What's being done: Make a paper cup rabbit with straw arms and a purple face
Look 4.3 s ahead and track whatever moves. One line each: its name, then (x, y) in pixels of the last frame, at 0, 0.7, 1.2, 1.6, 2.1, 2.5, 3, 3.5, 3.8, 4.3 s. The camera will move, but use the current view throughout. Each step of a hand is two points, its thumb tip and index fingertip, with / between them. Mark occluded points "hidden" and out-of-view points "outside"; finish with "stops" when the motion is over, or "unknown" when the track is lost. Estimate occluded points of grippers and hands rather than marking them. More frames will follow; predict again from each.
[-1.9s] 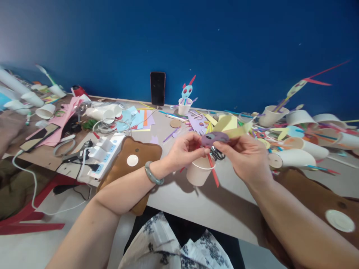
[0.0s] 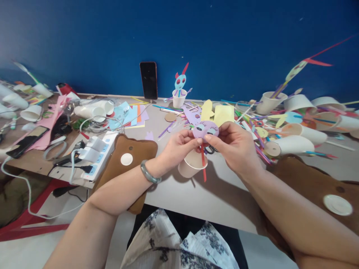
paper cup rabbit with purple face, yellow ears and red straws: (197, 148) (197, 149) (198, 148) (191, 137) (194, 138) (196, 146) (200, 152) (199, 151) (199, 150) (196, 146)
left hand: (209, 137)/(200, 140) (208, 139)/(198, 142) (209, 138)/(197, 143) (196, 125)/(189, 127) (202, 131)/(192, 130) (205, 136)/(194, 136) (210, 148)/(201, 143) (210, 144)/(200, 142) (209, 140)/(199, 144) (205, 135)/(196, 140)
right hand: (201, 136)/(215, 137) (199, 136)/(206, 140) (201, 134)/(205, 134) (186, 156)/(189, 138) (192, 152)/(191, 140) (201, 136)/(201, 130) (204, 134)/(211, 139) (200, 136)/(204, 136) (202, 135)/(206, 136) (200, 136)/(200, 133)

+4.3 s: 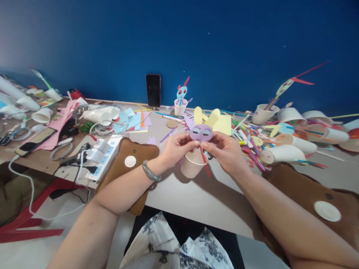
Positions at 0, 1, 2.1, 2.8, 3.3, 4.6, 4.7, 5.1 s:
paper cup rabbit with purple face, yellow ears and red straws: (196, 151) (193, 145) (181, 133) (189, 145) (186, 139) (188, 127) stops
left hand: (204, 141)/(196, 146) (198, 136)/(190, 140) (185, 123)/(181, 126) (199, 139)/(196, 137) (192, 130)/(190, 128) (195, 137)/(183, 124) (194, 136)/(182, 125) (195, 138)/(182, 129)
right hand: (199, 142)/(199, 139) (187, 159)/(191, 137) (185, 131)/(177, 111) (183, 153)/(182, 145) (184, 153)/(181, 145) (191, 142)/(196, 142) (194, 138)/(197, 138) (200, 129)/(207, 136)

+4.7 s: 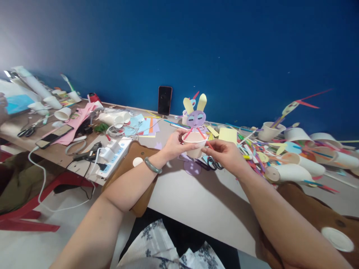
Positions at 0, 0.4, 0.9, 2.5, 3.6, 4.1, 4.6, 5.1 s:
paper cup rabbit with purple face, yellow ears and red straws: (195, 136) (196, 137) (200, 132) (192, 138) (199, 141) stops
left hand: (201, 145)/(190, 134) (202, 147)/(189, 138) (199, 137)/(191, 132) unknown
right hand: (200, 147)/(202, 148) (206, 140)/(213, 147) (210, 139)/(212, 143) (199, 147)/(202, 150) (205, 145)/(213, 143) (207, 143)/(207, 147) (205, 146)/(206, 150) (204, 146)/(204, 148)

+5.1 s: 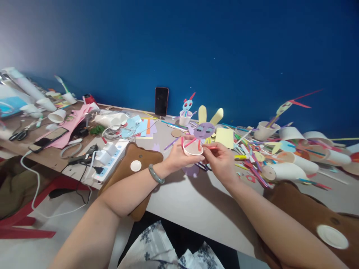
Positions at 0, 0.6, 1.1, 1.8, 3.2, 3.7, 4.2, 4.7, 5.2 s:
paper cup rabbit with purple face, yellow ears and red straws: (195, 145) (196, 145) (195, 143) (207, 136) (207, 141) (213, 138) (218, 137) (217, 137) (213, 138)
left hand: (208, 157)/(195, 144) (205, 158)/(195, 139) (206, 157)/(193, 136) (193, 137)/(192, 138) (183, 131)/(185, 138) (189, 129)/(194, 126) (185, 118)/(186, 117) (185, 118)/(186, 116) (161, 143)/(165, 140)
right hand: (201, 147)/(201, 149) (205, 144)/(202, 146) (205, 144)/(199, 144) (223, 134)/(216, 136) (218, 135)/(214, 141) (227, 131)/(223, 138) (231, 129)/(227, 136) (230, 129)/(227, 136) (226, 129)/(224, 137)

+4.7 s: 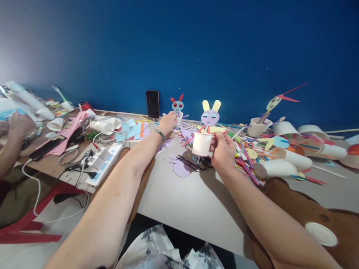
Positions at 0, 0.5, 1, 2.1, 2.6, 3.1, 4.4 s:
paper cup rabbit with purple face, yellow ears and red straws: (204, 137) (200, 139) (198, 141) (195, 141) (192, 143) (189, 144) (185, 161)
left hand: (176, 119)/(177, 117) (153, 145)/(157, 142) (150, 152)/(148, 146) (141, 148)/(140, 146) (147, 150)/(150, 148) (178, 148)/(177, 143) (189, 155)/(186, 162)
right hand: (215, 128)/(214, 135) (212, 129)/(211, 136) (211, 130)/(210, 137) (206, 133)/(205, 137) (202, 133)/(202, 139) (199, 135)/(199, 139) (186, 149)/(187, 148)

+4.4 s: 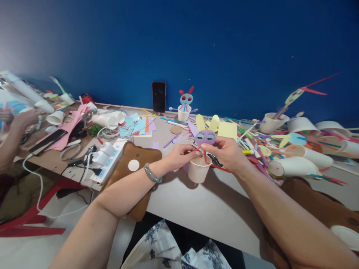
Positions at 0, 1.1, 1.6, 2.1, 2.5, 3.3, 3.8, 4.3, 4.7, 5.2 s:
paper cup rabbit with purple face, yellow ears and red straws: (200, 158) (203, 144) (200, 139) (197, 135) stops
small purple paper oval: (146, 161) (146, 161) (146, 161) (146, 161) (146, 161) (146, 161) (146, 161) (146, 161) (146, 161) (164, 170)
left hand: (204, 152)/(199, 159) (153, 151)/(152, 149) (154, 150)/(154, 148) (171, 152)/(173, 147) (186, 166)/(182, 162) (143, 149)/(146, 144) (143, 144)/(141, 139) (145, 158)/(142, 154) (143, 156)/(135, 150) (150, 151)/(151, 149)
right hand: (199, 145)/(200, 145) (209, 132)/(213, 138) unknown

